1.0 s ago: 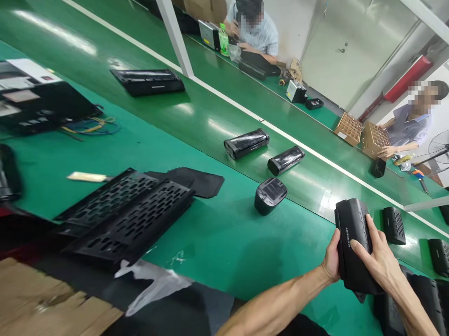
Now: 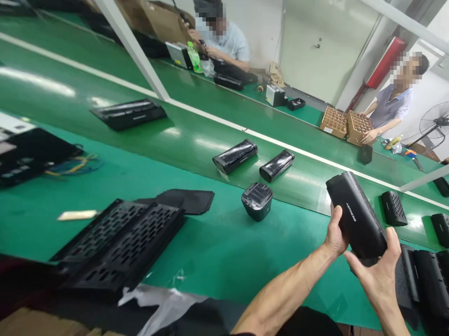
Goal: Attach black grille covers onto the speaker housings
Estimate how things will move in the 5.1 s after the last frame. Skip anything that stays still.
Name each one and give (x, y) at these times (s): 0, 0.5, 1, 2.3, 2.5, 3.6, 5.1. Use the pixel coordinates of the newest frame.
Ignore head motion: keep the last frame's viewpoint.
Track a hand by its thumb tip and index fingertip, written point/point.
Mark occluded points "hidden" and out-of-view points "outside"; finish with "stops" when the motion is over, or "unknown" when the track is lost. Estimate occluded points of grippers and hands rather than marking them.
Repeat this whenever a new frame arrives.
black speaker housing: (356, 217) (386, 246) (358, 242) (336, 247) (336, 247) (337, 248) (329, 256)
black grille cover: hidden hidden hidden (334, 253) (334, 253) (336, 254) (327, 261)
left hand: (339, 207)/(348, 201) (344, 228)/(352, 185) (333, 214)/(333, 200) (327, 237)/(322, 227) (326, 238)/(320, 229) unknown
right hand: (352, 249)/(392, 227) (390, 276)/(411, 247) (380, 255)/(370, 244) (349, 268)/(331, 267) (349, 267)/(331, 266) (350, 269)/(330, 266) (342, 267)/(334, 259)

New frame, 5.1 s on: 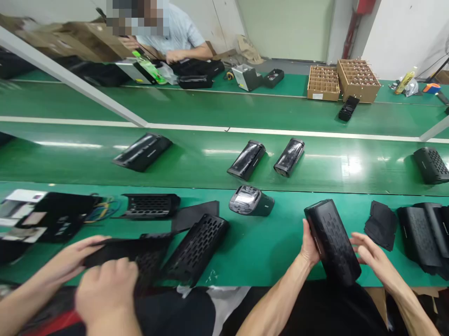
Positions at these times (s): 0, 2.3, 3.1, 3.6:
black speaker housing: (332, 242) (377, 246) (352, 214) (352, 214)
left hand: (305, 217)/(332, 218) (322, 218)/(340, 224) (312, 220)/(342, 225) (315, 224)/(345, 225)
right hand: (349, 248)/(344, 237) (395, 253)/(386, 234) (351, 232)/(354, 222) (340, 237)/(341, 227)

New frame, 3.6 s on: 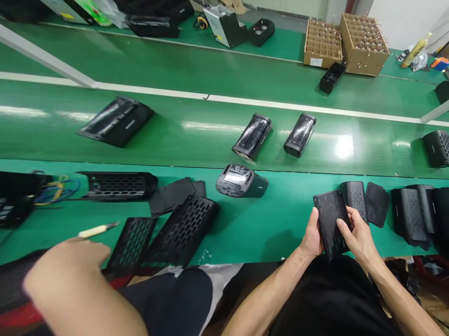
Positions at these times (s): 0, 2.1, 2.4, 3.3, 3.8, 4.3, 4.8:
black speaker housing: (354, 200) hidden (355, 207) (350, 228) (354, 218) (360, 201) outside
black grille cover: (333, 223) (324, 225) (322, 222) hidden hidden hidden hidden
left hand: (315, 207)/(344, 208) (301, 200)/(337, 208) (300, 201)/(334, 204) unknown

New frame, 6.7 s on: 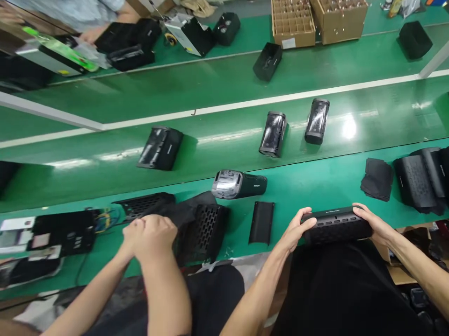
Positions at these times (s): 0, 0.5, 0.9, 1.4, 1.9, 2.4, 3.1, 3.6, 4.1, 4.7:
black speaker housing: (337, 226) (338, 227) (340, 225) (339, 224) (345, 224) (376, 119) (380, 117) stops
black grille cover: (338, 234) (339, 233) (341, 231) (357, 182) (369, 145) (379, 115) (384, 115) stops
black grille cover: (262, 222) (262, 222) (262, 222) (262, 222) (262, 222) (262, 222) (298, 208) (321, 198) (321, 200) (326, 191)
left hand: (313, 220)/(311, 211) (320, 215)/(315, 215) (320, 212)/(315, 214) (320, 226)/(315, 212) (322, 216)/(322, 208) (246, 218)/(246, 217) (285, 205)/(288, 206) (298, 190)/(311, 193) (295, 188)/(315, 190) (305, 179)/(329, 180)
right hand: (353, 209)/(352, 207) (352, 211)/(356, 212) (351, 210)/(353, 210) (358, 229)/(360, 207) (367, 224)/(364, 207) (387, 125)/(377, 127) (335, 174)/(336, 175) (329, 192)/(322, 185) (328, 192)/(319, 189) (327, 189)/(327, 183)

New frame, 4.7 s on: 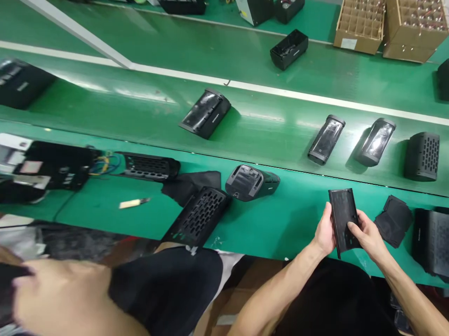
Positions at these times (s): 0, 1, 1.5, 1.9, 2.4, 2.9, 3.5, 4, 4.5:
black speaker housing: (375, 142) (375, 142) (381, 143) (398, 170) outside (368, 294) (355, 284) (363, 281) (361, 294)
black grille cover: (344, 221) (342, 219) (326, 215) (334, 228) (338, 249) (335, 265) hidden hidden (363, 267)
left hand: (328, 201)/(352, 210) (324, 200)/(350, 207) (306, 195)/(337, 198) (310, 198)/(346, 209) (312, 212)/(352, 224) (313, 225)/(339, 202) (330, 219)/(384, 223) (329, 230)/(360, 218) (347, 263)/(343, 221)
right hand: (347, 221)/(346, 211) (360, 207)/(355, 202) (369, 147)/(381, 148) unknown

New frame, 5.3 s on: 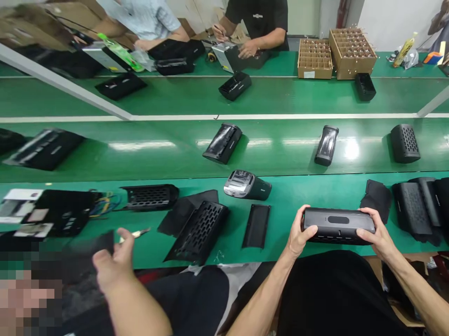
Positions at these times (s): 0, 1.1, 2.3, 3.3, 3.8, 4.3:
black speaker housing: (338, 226) hidden (376, 138) stops
black speaker housing: (326, 145) (326, 145) (326, 145) (337, 141) (349, 161) (372, 201)
black grille cover: (256, 226) (256, 226) (315, 211) (313, 201) (316, 207) (311, 224)
left hand: (315, 227)/(310, 207) (245, 221)/(246, 223) unknown

